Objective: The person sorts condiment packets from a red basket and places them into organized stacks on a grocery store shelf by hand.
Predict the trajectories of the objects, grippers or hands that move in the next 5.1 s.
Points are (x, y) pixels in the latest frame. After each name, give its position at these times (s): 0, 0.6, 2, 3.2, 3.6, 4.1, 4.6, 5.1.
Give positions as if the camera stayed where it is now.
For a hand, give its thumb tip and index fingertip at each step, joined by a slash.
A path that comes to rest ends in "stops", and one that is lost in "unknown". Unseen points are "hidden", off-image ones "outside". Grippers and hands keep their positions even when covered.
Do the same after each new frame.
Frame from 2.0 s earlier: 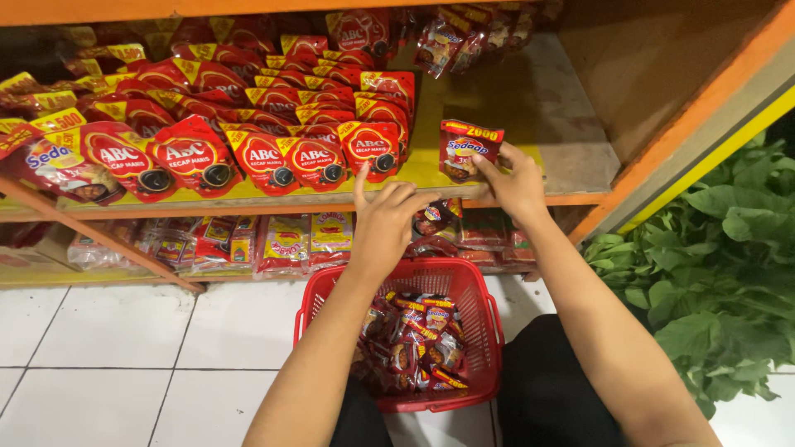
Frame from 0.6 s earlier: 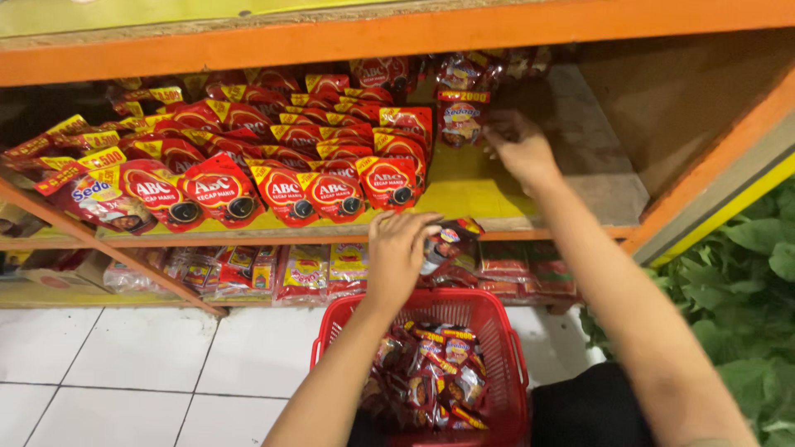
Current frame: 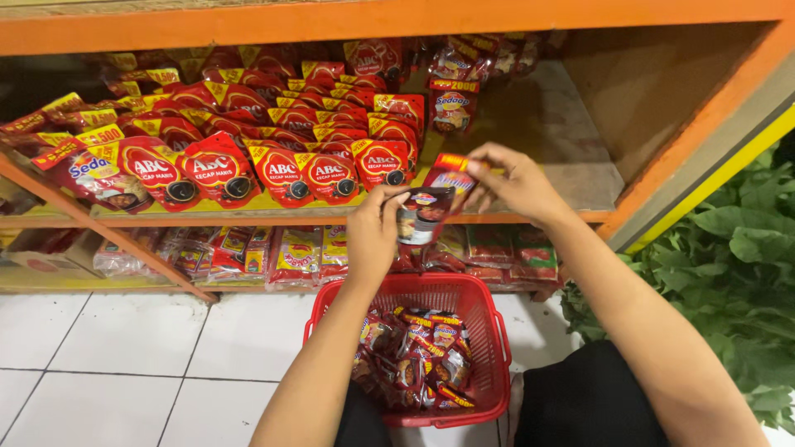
dark red Sedaap sauce pouch: (450, 180) (468, 150) (455, 158) (460, 114) (460, 115) (453, 106) (452, 104) (446, 101)
dark red Sedaap sauce pouch: (424, 215) (426, 223) (420, 228) (421, 237) (428, 239) (431, 235) (430, 236) (424, 230)
left hand: (398, 195)/(403, 189) (409, 204)/(413, 198) (404, 209)/(407, 203) (405, 218)/(410, 210) (414, 219)/(417, 211) (417, 222)/(421, 212) (415, 223)/(419, 214) (409, 213)/(411, 207)
right hand: (475, 167)/(469, 169) (465, 173)/(497, 118) (461, 156)/(462, 150) (458, 148)/(497, 111) (450, 143)/(470, 123) (445, 135)/(467, 118) (445, 129)/(463, 119) (451, 127)/(461, 117)

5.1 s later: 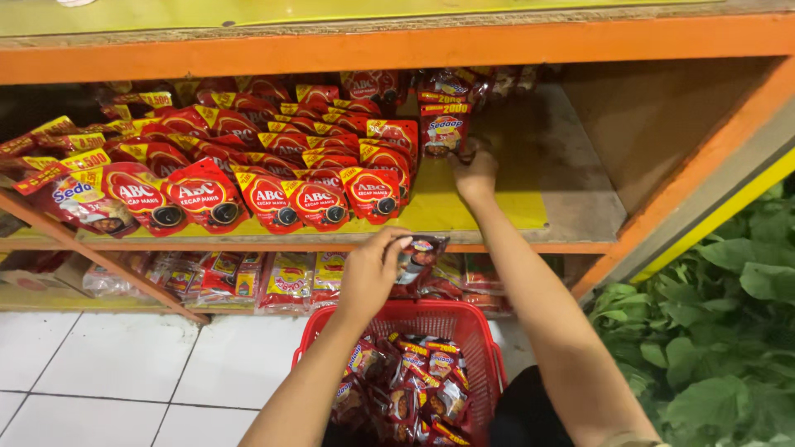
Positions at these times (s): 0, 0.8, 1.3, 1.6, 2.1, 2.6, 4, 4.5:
dark red Sedaap sauce pouch: (419, 258) (429, 206) (402, 229) (442, 175) (448, 154) (450, 144) hidden hidden
left hand: (403, 241)/(405, 235) (399, 230)/(372, 206) (381, 220)/(382, 214) (380, 217)/(365, 190) (411, 244)/(403, 217) (413, 246)/(412, 228) (369, 379)/(367, 358) (363, 374)/(363, 358)
right hand: (449, 152)/(459, 143) (442, 217)/(444, 219) (406, 237)/(416, 199) (461, 174)/(455, 182) (440, 175)/(461, 161) (446, 169)/(463, 155) (409, 357)/(412, 324) (413, 381)/(417, 346)

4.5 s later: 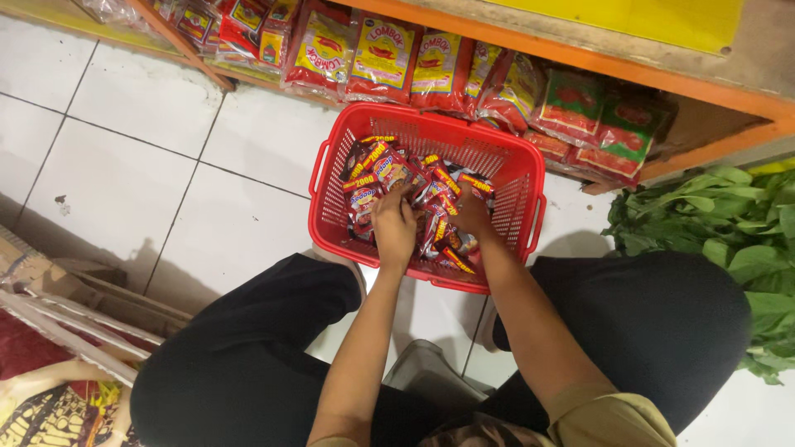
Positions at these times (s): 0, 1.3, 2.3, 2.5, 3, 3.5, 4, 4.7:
dark red Sedaap sauce pouch: hidden hidden hidden hidden hidden (552, 176) (634, 171) (611, 110)
dark red Sedaap sauce pouch: hidden hidden hidden hidden hidden (503, 188) (560, 191) (541, 119)
dark red Sedaap sauce pouch: hidden hidden hidden hidden hidden (493, 138) (581, 118) (565, 46)
left hand: (404, 203)/(407, 186) (403, 201)/(410, 193) (409, 207)/(416, 199) (407, 206)/(415, 197) (405, 205)/(410, 191) (398, 116)/(417, 74) (638, 148)/(615, 111) (589, 56)/(554, 53)
right hand: (444, 220)/(457, 186) (453, 210)/(450, 206) (443, 204)/(449, 192) (442, 203)/(447, 194) (440, 191)/(445, 183) (562, 163)/(573, 138) (647, 132)/(638, 126) (662, 31)/(663, 20)

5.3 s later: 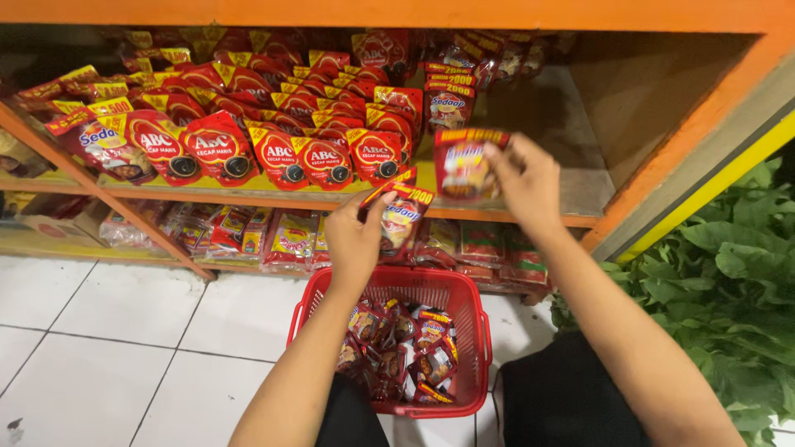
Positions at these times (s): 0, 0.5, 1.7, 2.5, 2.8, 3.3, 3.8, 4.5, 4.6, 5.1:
dark red Sedaap sauce pouch: (470, 164) (455, 144) (441, 119) (440, 94) stops
dark red Sedaap sauce pouch: (401, 220) (407, 225) (417, 222) (447, 137) (445, 133) (439, 122) (442, 121) (432, 120) stops
dark red Sedaap sauce pouch: (386, 195) (396, 202) (406, 198) (376, 203) (380, 209) (393, 214) (393, 216) (388, 206) (386, 206) (427, 151)
left hand: (392, 196)/(383, 191) (399, 201)/(389, 212) (410, 199)/(405, 198) (363, 188)/(370, 191) (368, 193)/(375, 205) (384, 199)/(390, 206) (384, 201)/(390, 206) (378, 191)/(384, 197) (376, 190)/(382, 195) (359, 186)/(374, 177)
right hand: (489, 153)/(488, 154) (448, 165)/(474, 153) (449, 141)/(465, 125) (481, 122)/(476, 132) (443, 158)/(467, 145) (434, 146)/(458, 133) (434, 143)/(458, 129) (459, 130)/(468, 123) (438, 147)/(440, 140) (442, 146)/(442, 151)

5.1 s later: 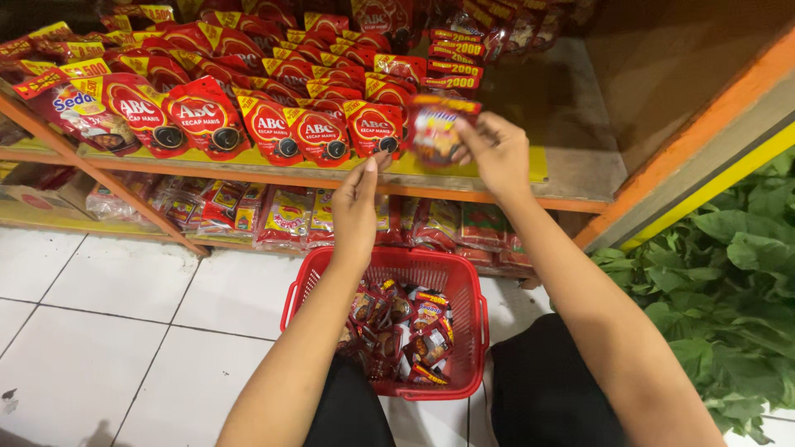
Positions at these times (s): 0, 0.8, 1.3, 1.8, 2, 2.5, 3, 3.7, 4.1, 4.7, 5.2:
dark red Sedaap sauce pouch: (441, 130) (459, 127) (456, 130) stops
dark red Sedaap sauce pouch: hidden hidden hidden hidden hidden hidden (346, 302) (353, 281) (366, 211) (425, 198) (436, 211)
dark red Sedaap sauce pouch: hidden hidden hidden hidden hidden hidden hidden (370, 314) (391, 270) (387, 246) (396, 231)
dark red Sedaap sauce pouch: hidden hidden hidden hidden hidden hidden hidden hidden hidden (359, 224) (375, 209)
left hand: (370, 165)/(385, 156) (387, 196)/(394, 198) (319, 277)/(312, 267) (333, 328)/(322, 314) (321, 325)/(304, 305) (316, 325)/(303, 314) (318, 327)/(310, 317) (308, 295)/(315, 297) (340, 247)/(343, 231) (385, 215)/(379, 210) (399, 199)/(389, 191)
right hand: (458, 125)/(457, 131) (462, 151)/(484, 134) (383, 238)/(392, 230) (380, 306)/(384, 284) (362, 303)/(375, 277) (352, 309)/(369, 294) (352, 318)/(366, 304) (357, 293)/(354, 277) (382, 237)/(372, 196) (438, 178)/(428, 176) (430, 186)/(432, 175)

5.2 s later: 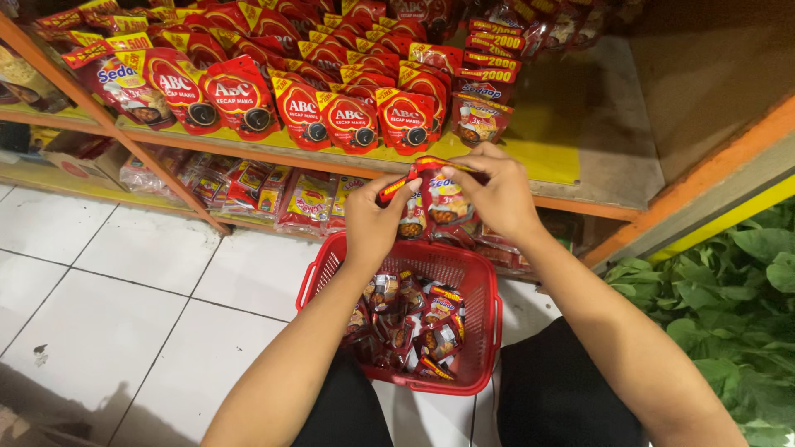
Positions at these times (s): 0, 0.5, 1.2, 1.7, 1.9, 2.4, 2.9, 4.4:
dark red Sedaap sauce pouch: (450, 196) (449, 176) (477, 123) (469, 100) (471, 101) (483, 96) stops
dark red Sedaap sauce pouch: (411, 214) (406, 203) (429, 214) (435, 214) (435, 216) (428, 208) (451, 191) (476, 124)
dark red Sedaap sauce pouch: (394, 192) (385, 185) (405, 197) (408, 196) (409, 197) (401, 191) (405, 209) (423, 209)
left hand: (416, 184)/(408, 177) (405, 176)/(401, 169) (423, 190)/(419, 188) (426, 192)/(421, 188) (426, 195)/(422, 194) (417, 186)/(411, 181) (407, 177)/(406, 181) (423, 183)/(422, 188)
right hand: (446, 174)/(449, 164) (454, 162)/(456, 166) (460, 150)/(496, 137) (455, 127)/(487, 116) (457, 130)/(491, 120) (491, 131)/(518, 114) (473, 163)/(470, 160) (453, 148)/(517, 97)

